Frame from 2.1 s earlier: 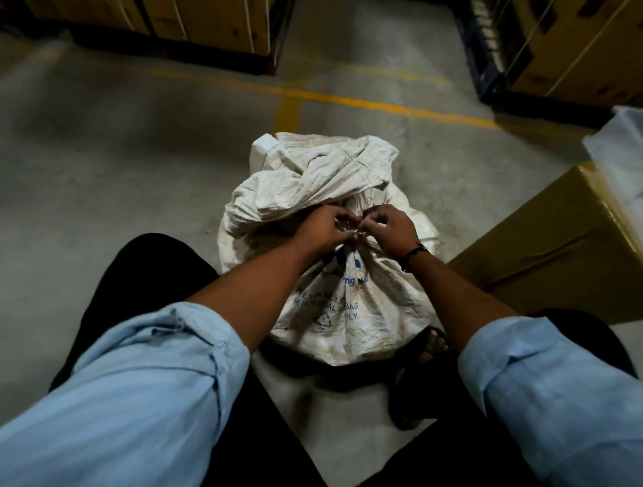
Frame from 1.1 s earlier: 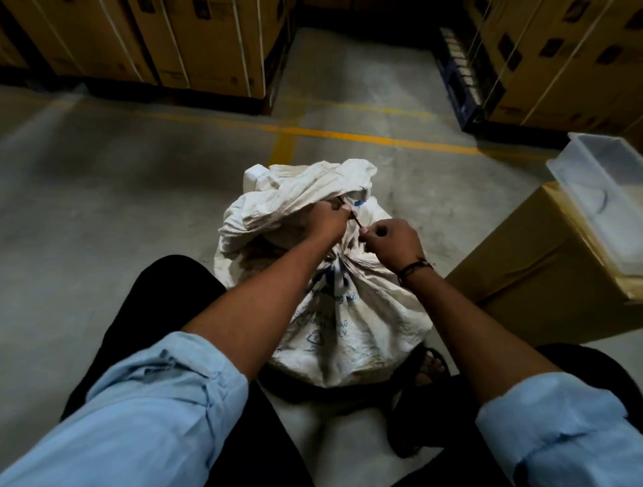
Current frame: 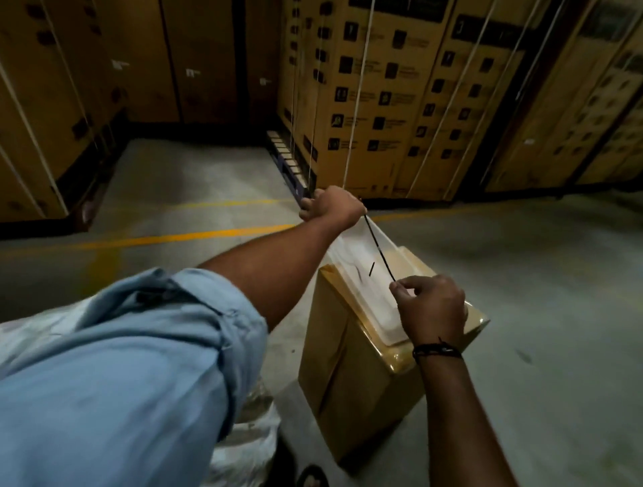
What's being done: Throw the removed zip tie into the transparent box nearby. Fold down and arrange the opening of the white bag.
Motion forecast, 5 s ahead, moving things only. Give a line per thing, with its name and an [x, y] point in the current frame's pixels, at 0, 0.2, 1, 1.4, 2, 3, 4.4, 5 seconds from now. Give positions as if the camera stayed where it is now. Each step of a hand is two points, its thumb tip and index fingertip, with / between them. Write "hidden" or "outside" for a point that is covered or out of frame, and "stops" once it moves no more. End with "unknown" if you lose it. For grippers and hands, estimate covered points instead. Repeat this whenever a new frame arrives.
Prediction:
black zip tie: [383, 257] [377, 273] hidden hidden hidden hidden hidden hidden
white cloth sack: [236, 432] [236, 432] [236, 432] [236, 432] [66, 461] [66, 459] [64, 457] [62, 454]
left hand: [364, 210]/[353, 207] [362, 232]/[348, 225] [300, 266]/[292, 251] [50, 350]/[43, 342] outside [23, 418]/[57, 335] [27, 399]/[54, 357] [38, 398]/[54, 333]
right hand: [395, 280]/[399, 282] [397, 284]/[399, 284] [308, 267]/[308, 266] [132, 327]/[135, 333] [16, 400]/[11, 340] [125, 356]/[130, 336] [55, 372]/[54, 360] [36, 409]/[80, 328]

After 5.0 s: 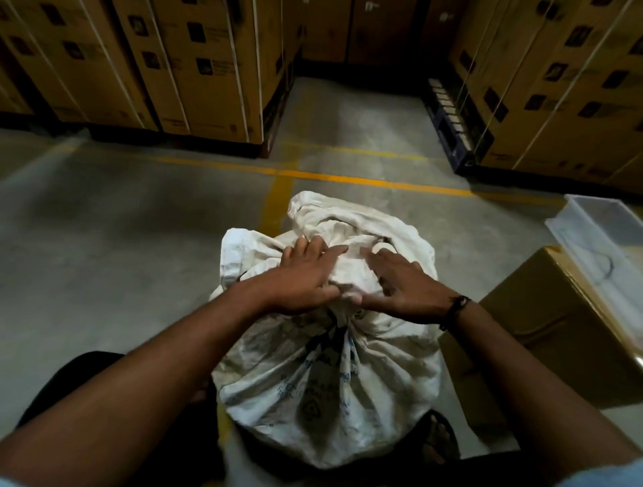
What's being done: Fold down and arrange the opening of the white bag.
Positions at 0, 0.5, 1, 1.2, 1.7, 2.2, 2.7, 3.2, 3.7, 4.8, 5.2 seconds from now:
white cloth sack: [330, 329] [331, 330] [332, 336] [332, 336] [327, 335] [334, 332] [328, 335] [335, 312] [334, 328] [334, 332] [336, 325]
left hand: [345, 287]/[347, 242] [328, 296]/[319, 256] [359, 291]/[360, 255] [358, 306]/[350, 246] [297, 279]/[309, 251] [334, 279]/[335, 240] [302, 309]/[304, 281] [276, 263]/[284, 244] [322, 337]/[342, 265] [288, 340]/[320, 308] [246, 331]/[268, 309]
right hand: [353, 296]/[363, 244] [412, 261]/[396, 216] [357, 302]/[355, 225] [383, 272]/[373, 239] [387, 304]/[394, 253] [383, 280]/[370, 238] [326, 348]/[339, 265] [360, 330]/[365, 293] [336, 337]/[342, 283] [338, 371]/[328, 309] [313, 416]/[322, 304]

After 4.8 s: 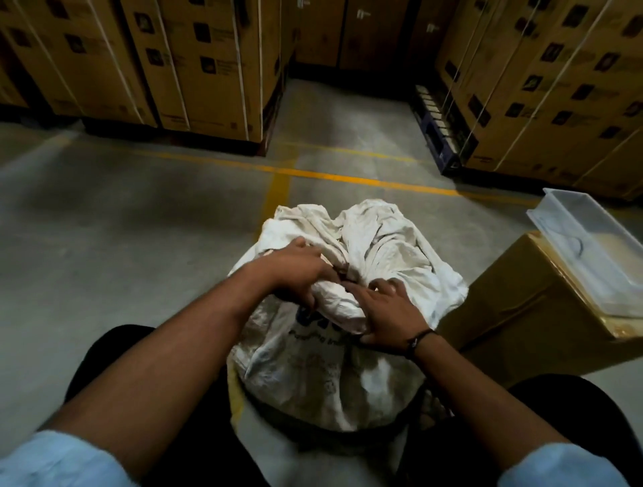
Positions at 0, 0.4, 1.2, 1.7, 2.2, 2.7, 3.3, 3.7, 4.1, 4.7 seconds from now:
white cloth sack: [340, 313] [345, 307] [341, 319] [346, 312] [346, 317] [349, 315] [353, 314] [347, 322] [347, 317] [344, 315]
left hand: [316, 305]/[342, 279] [282, 296]/[299, 278] [288, 276]/[303, 264] [342, 319]/[346, 289] [332, 306]/[343, 300] [329, 297]/[354, 276] [351, 334]/[338, 327] [351, 352]/[351, 314] [300, 312]/[312, 286] [300, 311]/[313, 279]
right hand: [356, 334]/[347, 281] [339, 369]/[344, 275] [357, 324]/[355, 267] [344, 311]/[348, 290] [378, 287]/[381, 275] [375, 303]/[373, 260] [355, 349]/[351, 311] [373, 337]/[362, 318] [384, 321]/[387, 299] [339, 334]/[334, 296]

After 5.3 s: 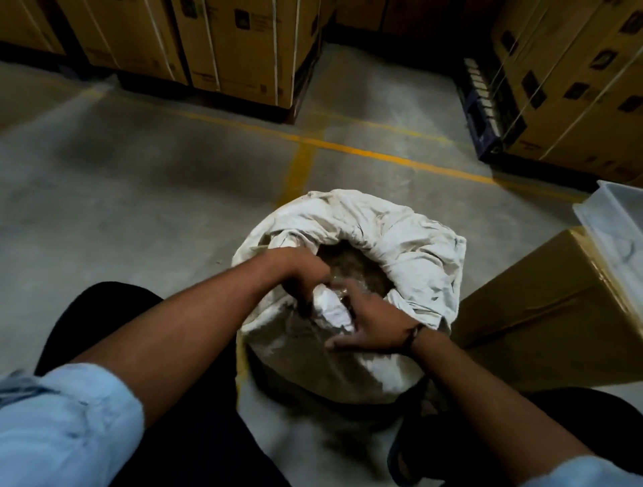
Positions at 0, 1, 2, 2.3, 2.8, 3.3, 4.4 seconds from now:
white cloth sack: [349, 293] [350, 291] [343, 294] [343, 283] [351, 288] [352, 288] [383, 311]
left hand: [305, 317]/[315, 298] [313, 340]/[341, 292] [303, 319]/[315, 283] [315, 353]/[319, 303] [338, 398]/[317, 359] [403, 250]/[414, 167] [473, 211]/[432, 239]
right hand: [328, 346]/[332, 282] [357, 341]/[345, 303] [398, 274]/[422, 275] [402, 254]/[411, 239] [417, 242]/[455, 228] [428, 265]/[437, 231] [412, 270]/[461, 193]

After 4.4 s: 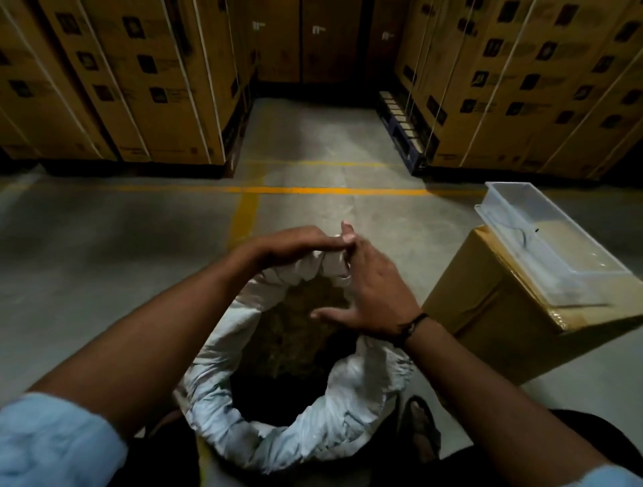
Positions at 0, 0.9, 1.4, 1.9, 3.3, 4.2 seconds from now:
white cloth sack: [296, 356] [300, 371] [306, 362] [303, 364] [285, 363] [294, 357]
left hand: [355, 241]/[336, 272] [324, 269]/[323, 275] [318, 304]/[315, 251] [312, 308]/[317, 289] [275, 315]/[228, 268] [246, 328]/[242, 315]
right hand: [319, 307]/[347, 225] [336, 297]/[336, 234] [349, 278]/[343, 242] [324, 288]/[323, 257] [280, 282]/[267, 245] [248, 316]/[219, 270]

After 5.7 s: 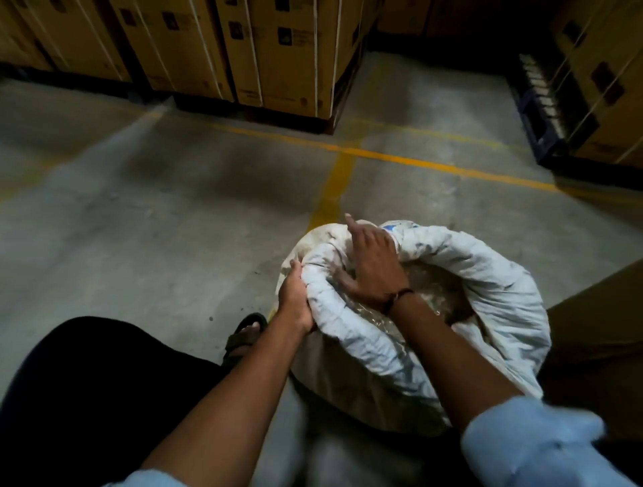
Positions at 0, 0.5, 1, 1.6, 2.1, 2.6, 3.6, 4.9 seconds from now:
white cloth sack: [412, 326] [395, 323] [397, 334] [396, 324] [397, 322] [398, 318] [437, 347] [422, 332]
left hand: [297, 257]/[326, 268] [285, 259]/[301, 267] [491, 380]/[481, 336] [458, 375]/[462, 303] [461, 365]/[465, 308] [483, 404]/[467, 366] [540, 290]/[522, 282] [507, 284]/[551, 252]
right hand: [335, 264]/[349, 217] [360, 349]/[351, 308] [470, 349]/[551, 349] [463, 289]/[490, 297] [531, 271]/[506, 289] [469, 276]/[552, 292] [530, 295]/[604, 250] [514, 282]/[526, 268]

